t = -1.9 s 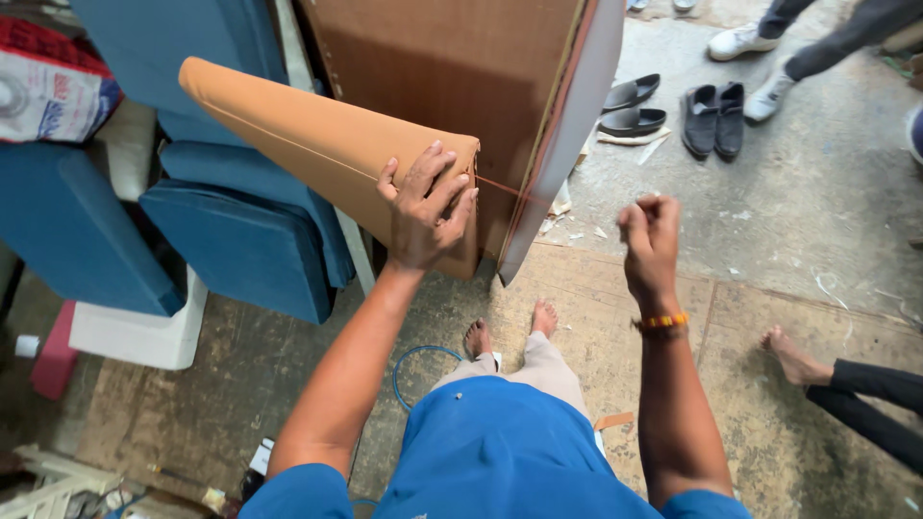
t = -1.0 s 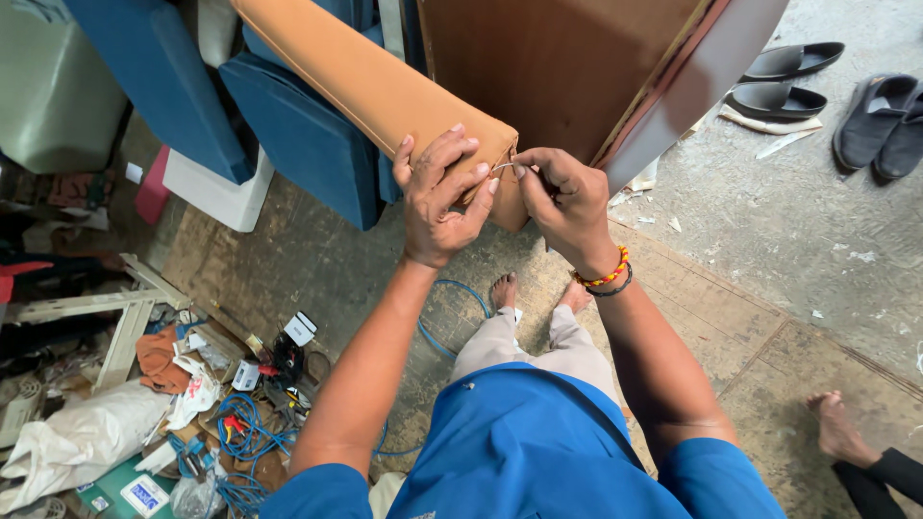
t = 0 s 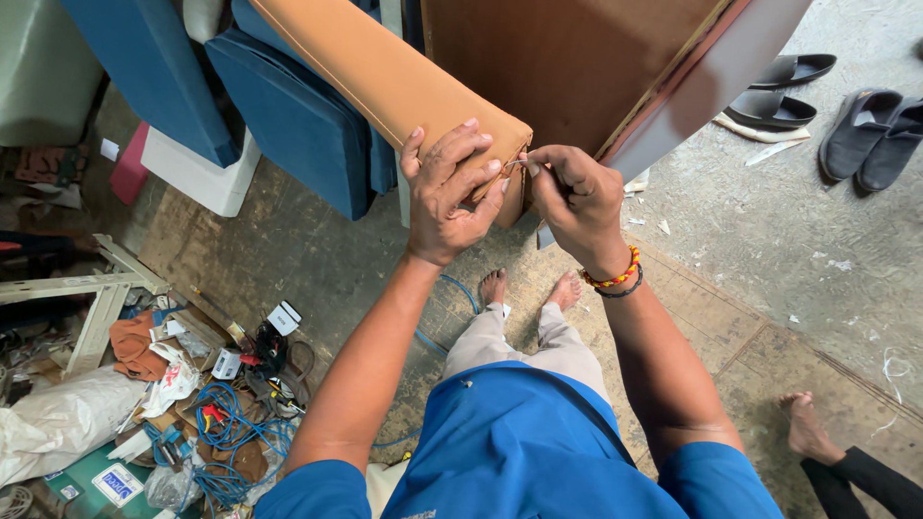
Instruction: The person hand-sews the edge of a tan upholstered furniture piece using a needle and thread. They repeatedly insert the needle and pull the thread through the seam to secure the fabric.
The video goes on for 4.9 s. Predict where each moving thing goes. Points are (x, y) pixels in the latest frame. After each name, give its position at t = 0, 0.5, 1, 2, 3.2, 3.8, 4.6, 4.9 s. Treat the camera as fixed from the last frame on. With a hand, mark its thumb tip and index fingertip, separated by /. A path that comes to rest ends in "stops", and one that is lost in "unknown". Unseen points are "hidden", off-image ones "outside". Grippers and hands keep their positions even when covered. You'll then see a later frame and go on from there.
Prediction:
curved needle with orange thread: (518, 161) (516, 161) (521, 159) (513, 163) (534, 151) (491, 231) (621, 292) (547, 172)
tan upholstered furniture piece: (389, 89) (388, 87) (390, 86) (381, 84) (387, 67) (387, 66) (387, 73) (385, 76)
left hand: (501, 182)/(497, 173) (500, 182)/(496, 173) (501, 186)/(502, 170) (503, 184)/(500, 173) (513, 174)/(512, 151) (514, 169)/(513, 148) (516, 181)/(508, 164) (512, 188)/(502, 173)
right hand: (540, 164)/(535, 158) (534, 164)/(532, 158) (532, 156)/(527, 157) (519, 157)/(522, 169) (531, 158)/(541, 141) (477, 251)/(472, 250) (628, 298)/(633, 289) (559, 182)/(563, 177)

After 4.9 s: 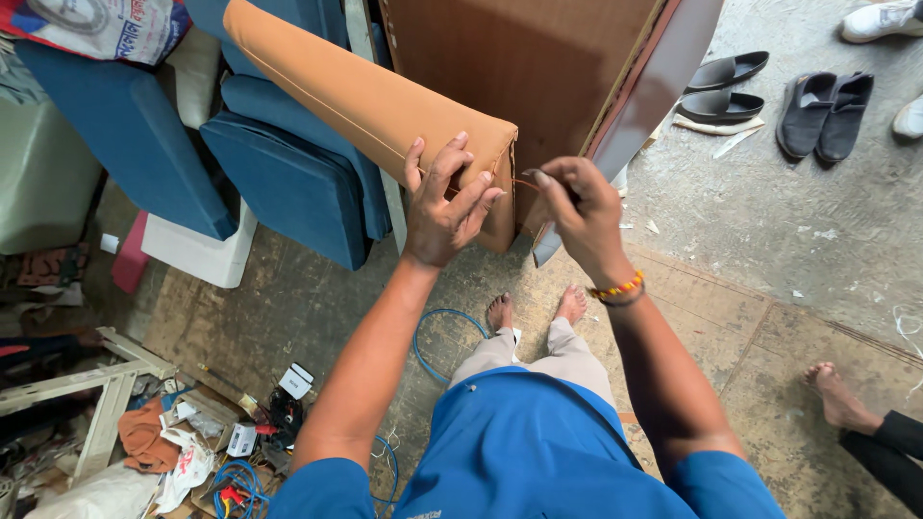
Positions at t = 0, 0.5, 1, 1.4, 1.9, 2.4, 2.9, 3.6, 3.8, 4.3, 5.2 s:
curved needle with orange thread: (529, 172) (506, 164) (503, 164) (504, 166) (508, 162) (509, 165) (508, 169) (502, 176) (500, 176) (497, 185) (416, 301)
left hand: (501, 191)/(490, 177) (502, 194)/(491, 181) (499, 195)/(490, 186) (497, 196)/(490, 191) (500, 196)/(494, 191) (501, 199)/(493, 193) (502, 199)/(492, 195) (503, 202)/(485, 202) (502, 200)/(487, 198) (505, 191)/(491, 188) (507, 184)/(489, 184)
right hand: (542, 178)/(544, 174) (522, 161)/(517, 155) (521, 166)/(519, 161) (514, 161)/(510, 158) (516, 153)/(510, 150) (510, 159)/(506, 157) (509, 165)/(509, 166) (501, 171)/(505, 175) (498, 173)/(502, 175) (502, 137)/(506, 139) (417, 315)/(415, 320)

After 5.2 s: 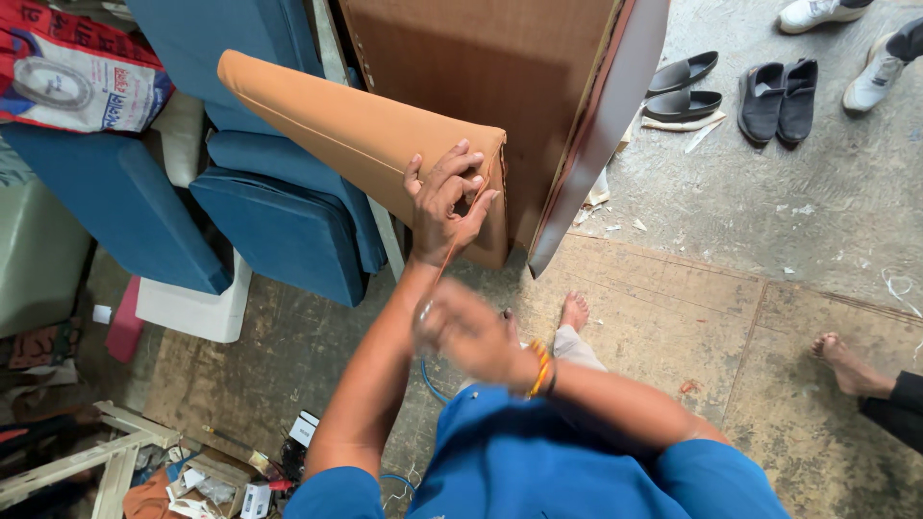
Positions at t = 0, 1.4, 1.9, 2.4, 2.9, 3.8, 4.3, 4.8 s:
curved needle with orange thread: (424, 310) (492, 180) stops
right hand: (427, 323)/(425, 329) (509, 176)/(503, 174) (514, 178)/(505, 174) (497, 175)/(495, 176) (496, 173)/(496, 175) (491, 164)/(488, 164) stops

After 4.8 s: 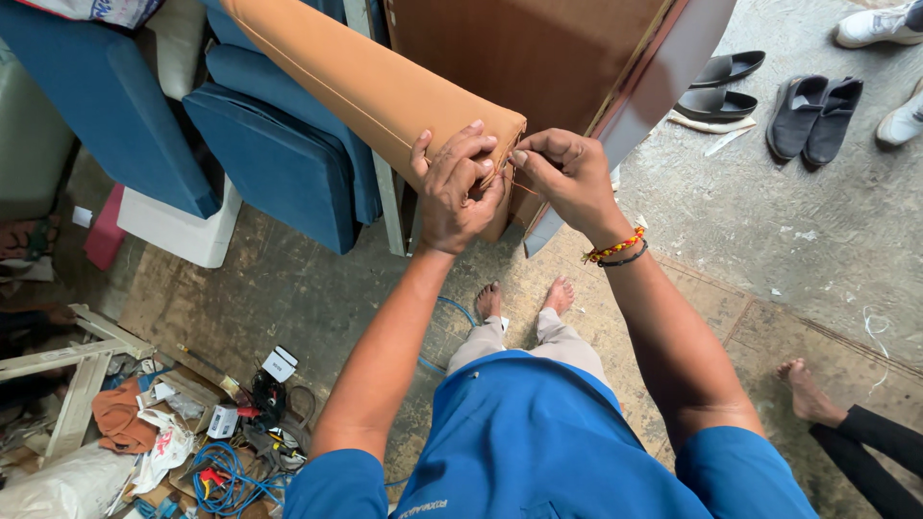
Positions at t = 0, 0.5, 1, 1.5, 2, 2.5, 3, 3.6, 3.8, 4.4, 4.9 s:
curved needle with orange thread: (509, 157) (509, 158) (506, 159) (496, 164) (498, 161) (495, 179) (521, 173) (381, 326) (314, 338) (410, 350) (589, 242)
tan upholstered furniture piece: (378, 92) (381, 92) (378, 87) (378, 90) (377, 89) (382, 90) (387, 81) (397, 81) (398, 80) stops
left hand: (498, 169)/(487, 172) (497, 169)/(488, 173) (498, 165)/(491, 168) (498, 171)/(500, 167) (506, 159)/(496, 165) (508, 174)/(503, 159) (499, 190)/(497, 159) (493, 189)/(519, 155) (489, 186)/(522, 150) (517, 167)/(522, 123) (512, 171)/(512, 155)
right hand: (511, 149)/(509, 148) (509, 153)/(506, 155) (503, 152)/(502, 156) (493, 154)/(503, 165) (498, 140)/(505, 137) (501, 183)/(512, 165) (533, 171)/(525, 181) (371, 345)/(378, 355) (313, 357)/(324, 351) (399, 374)/(403, 375) (590, 244)/(594, 233)

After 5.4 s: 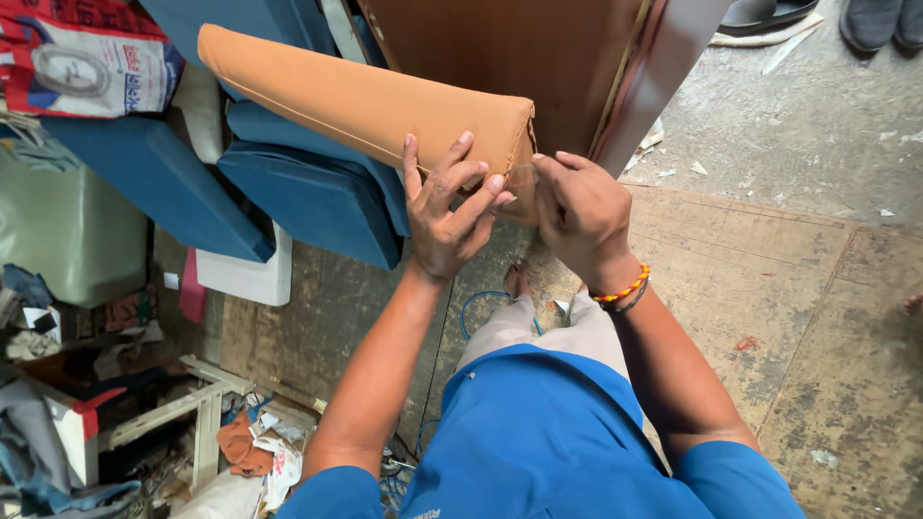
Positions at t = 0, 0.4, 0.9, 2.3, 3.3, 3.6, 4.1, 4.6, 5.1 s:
curved needle with orange thread: (531, 163) (513, 171) (506, 171) (514, 167) (526, 163) (522, 160) stops
left hand: (508, 195)/(504, 182) (503, 197)/(498, 185) (499, 196)/(498, 188) (501, 196)/(502, 194) (504, 174)/(497, 168) (509, 162)/(494, 124) (509, 160)/(487, 118) stops
right hand: (544, 177)/(535, 158) (530, 172)/(525, 165) (526, 169)/(518, 166) (524, 166)/(520, 170) (540, 155)/(531, 159) (533, 151)/(524, 155) (522, 150)/(516, 155) (521, 153)/(519, 162) (528, 156)/(523, 161)

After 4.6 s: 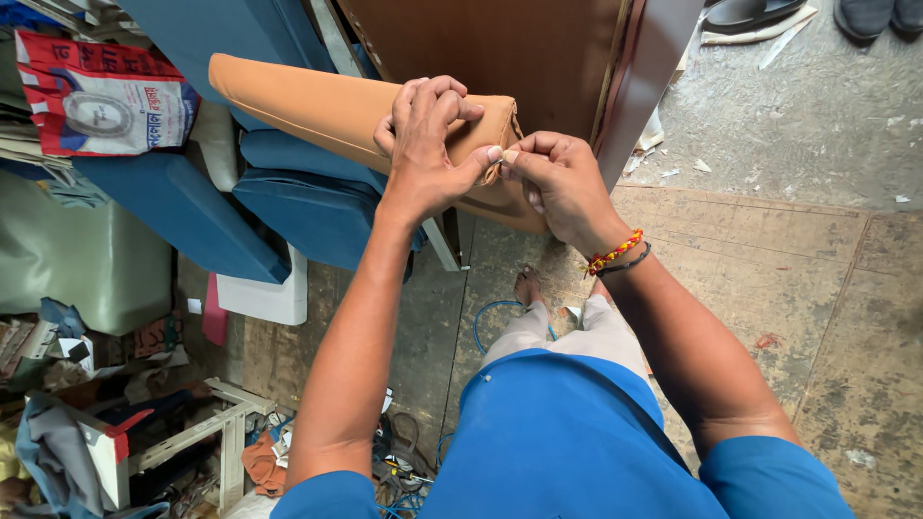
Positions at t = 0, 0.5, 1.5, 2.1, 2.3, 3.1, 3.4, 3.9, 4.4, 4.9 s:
curved needle with orange thread: (502, 160) (503, 162) (519, 149) (508, 165) (512, 155) (388, 387) (373, 386) (383, 392) (424, 356) (747, 258)
tan upholstered furniture piece: (369, 115) (373, 118) (380, 118) (381, 121) (380, 123) (391, 125) (392, 125) (392, 122) (404, 103) (400, 105)
left hand: (497, 158)/(473, 120) (501, 158)/(477, 120) (508, 159)/(488, 112) (504, 149)/(489, 110) (505, 136)/(495, 99) (500, 156)/(491, 94) (493, 149)/(481, 85) (509, 143)/(504, 61) (502, 123)/(523, 42) (502, 150)/(510, 118)
right hand: (505, 151)/(503, 160) (512, 154)/(507, 159) (538, 123)/(525, 125) (524, 176)/(544, 148) (502, 180)/(505, 166) (389, 404)/(400, 392) (376, 407)/(387, 395) (382, 404)/(397, 395) (423, 367)/(433, 364) (748, 271)/(733, 284)

